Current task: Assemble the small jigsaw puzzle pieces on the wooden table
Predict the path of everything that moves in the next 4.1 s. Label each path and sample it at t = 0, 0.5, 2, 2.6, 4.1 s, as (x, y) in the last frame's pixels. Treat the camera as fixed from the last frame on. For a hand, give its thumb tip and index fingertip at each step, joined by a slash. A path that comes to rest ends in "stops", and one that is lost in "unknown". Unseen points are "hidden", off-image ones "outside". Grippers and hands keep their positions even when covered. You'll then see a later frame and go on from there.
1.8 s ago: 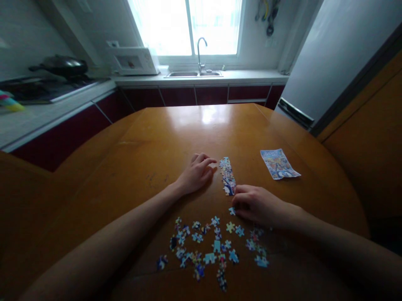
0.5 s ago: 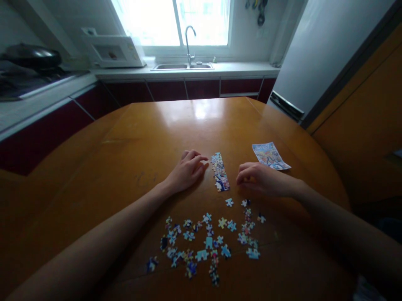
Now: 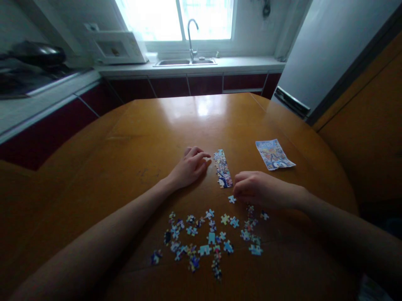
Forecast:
light blue edge puzzle piece: (205, 250) (205, 250) (214, 152) (217, 152) (219, 151)
right hand: (240, 199)/(239, 204) (232, 218)/(236, 223) (215, 151)/(217, 153) (216, 150)/(215, 151) (221, 150)/(215, 154)

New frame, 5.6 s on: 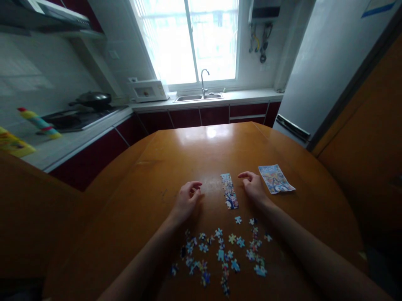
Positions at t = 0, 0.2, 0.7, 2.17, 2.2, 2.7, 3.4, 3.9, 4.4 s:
left hand: (199, 190)/(202, 185) (197, 193)/(200, 189) (206, 206)/(209, 202) (206, 209)/(211, 209) (205, 209)/(211, 209) (206, 209)/(211, 210) (202, 207)/(208, 207) stops
right hand: (245, 181)/(238, 177) (246, 181)/(240, 178) (247, 183)/(242, 180) (244, 197)/(242, 200) (244, 197)/(242, 200) (244, 197)/(242, 199) (244, 199)/(242, 201) (244, 200)/(242, 202) (244, 220)/(239, 222)

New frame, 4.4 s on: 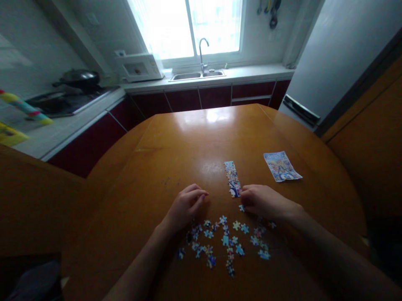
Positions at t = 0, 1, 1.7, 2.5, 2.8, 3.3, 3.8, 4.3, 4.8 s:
left hand: (203, 195)/(209, 197) (204, 196)/(209, 197) (212, 213)/(217, 215) (212, 217)/(216, 214) (211, 215)/(215, 212) (207, 205)/(210, 207) (199, 218)/(194, 213) (202, 228)/(203, 212) (200, 216)/(198, 213)
right hand: (248, 209)/(242, 210) (247, 213)/(247, 214) (237, 204)/(238, 212) (227, 216)/(228, 223) (225, 224)/(227, 228) (237, 196)/(233, 197) (244, 186)/(243, 187) stops

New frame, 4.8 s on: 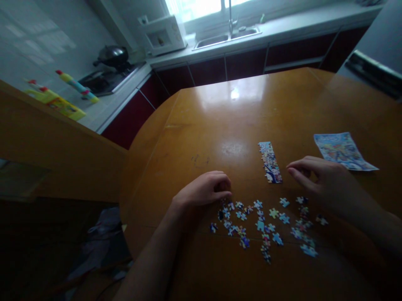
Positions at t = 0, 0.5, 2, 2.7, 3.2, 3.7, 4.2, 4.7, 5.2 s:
dark navy puzzle piece: (220, 215) (220, 215) (219, 212) (265, 175) (265, 177) stops
left hand: (231, 195)/(229, 192) (226, 187)/(222, 188) (217, 212)/(218, 212) (265, 176)/(266, 178) (264, 176)/(266, 177) (253, 176)/(260, 177) (255, 180)/(262, 179) (265, 180)/(268, 182) (264, 180)/(267, 182)
right hand: (289, 171)/(287, 173) (294, 168)/(290, 171) (301, 161)/(295, 167) (278, 167)/(271, 165) (276, 168)/(270, 166) (278, 170)/(268, 173) (276, 172)/(269, 177) stops

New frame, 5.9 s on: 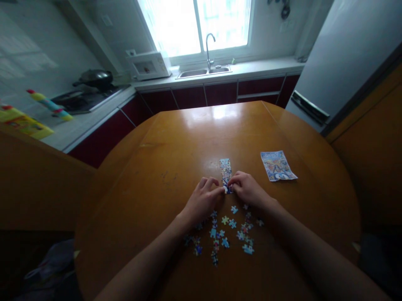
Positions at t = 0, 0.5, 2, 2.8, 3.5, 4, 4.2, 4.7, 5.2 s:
blue puzzle piece with dark tip: (225, 242) (225, 242) (225, 242) (225, 242) (225, 243) (227, 246) (227, 223) (221, 184) (221, 187)
left hand: (216, 195)/(226, 192) (192, 175)/(201, 168) (196, 197)/(200, 195) (203, 201)/(206, 200) (205, 202)/(207, 203) (205, 202)/(208, 202) (208, 202)/(212, 202) (218, 207)/(224, 198) (217, 207)/(224, 197)
right hand: (233, 185)/(226, 188) (244, 172)/(237, 173) (245, 176)/(238, 177) (232, 232)/(233, 241) (230, 239)/(231, 249) (233, 245)/(229, 250) (230, 224)/(229, 226) (222, 185)/(220, 186) (223, 185)/(220, 189)

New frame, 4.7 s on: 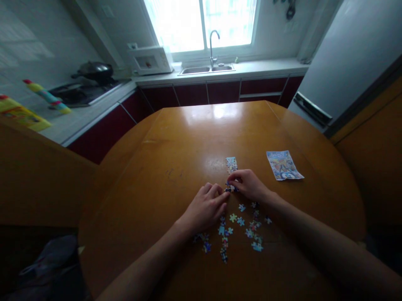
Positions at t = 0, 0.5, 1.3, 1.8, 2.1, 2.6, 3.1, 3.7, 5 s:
left hand: (226, 204)/(231, 196) (225, 205)/(232, 195) (224, 204)/(234, 195) (218, 197)/(226, 190) (200, 185)/(206, 180) (200, 186)/(205, 182) (201, 187)/(206, 185) stops
right hand: (229, 182)/(227, 184) (230, 183)/(226, 187) (234, 184)/(227, 189) (241, 176)/(233, 178) (253, 167)/(247, 168) (251, 172)/(248, 175) stops

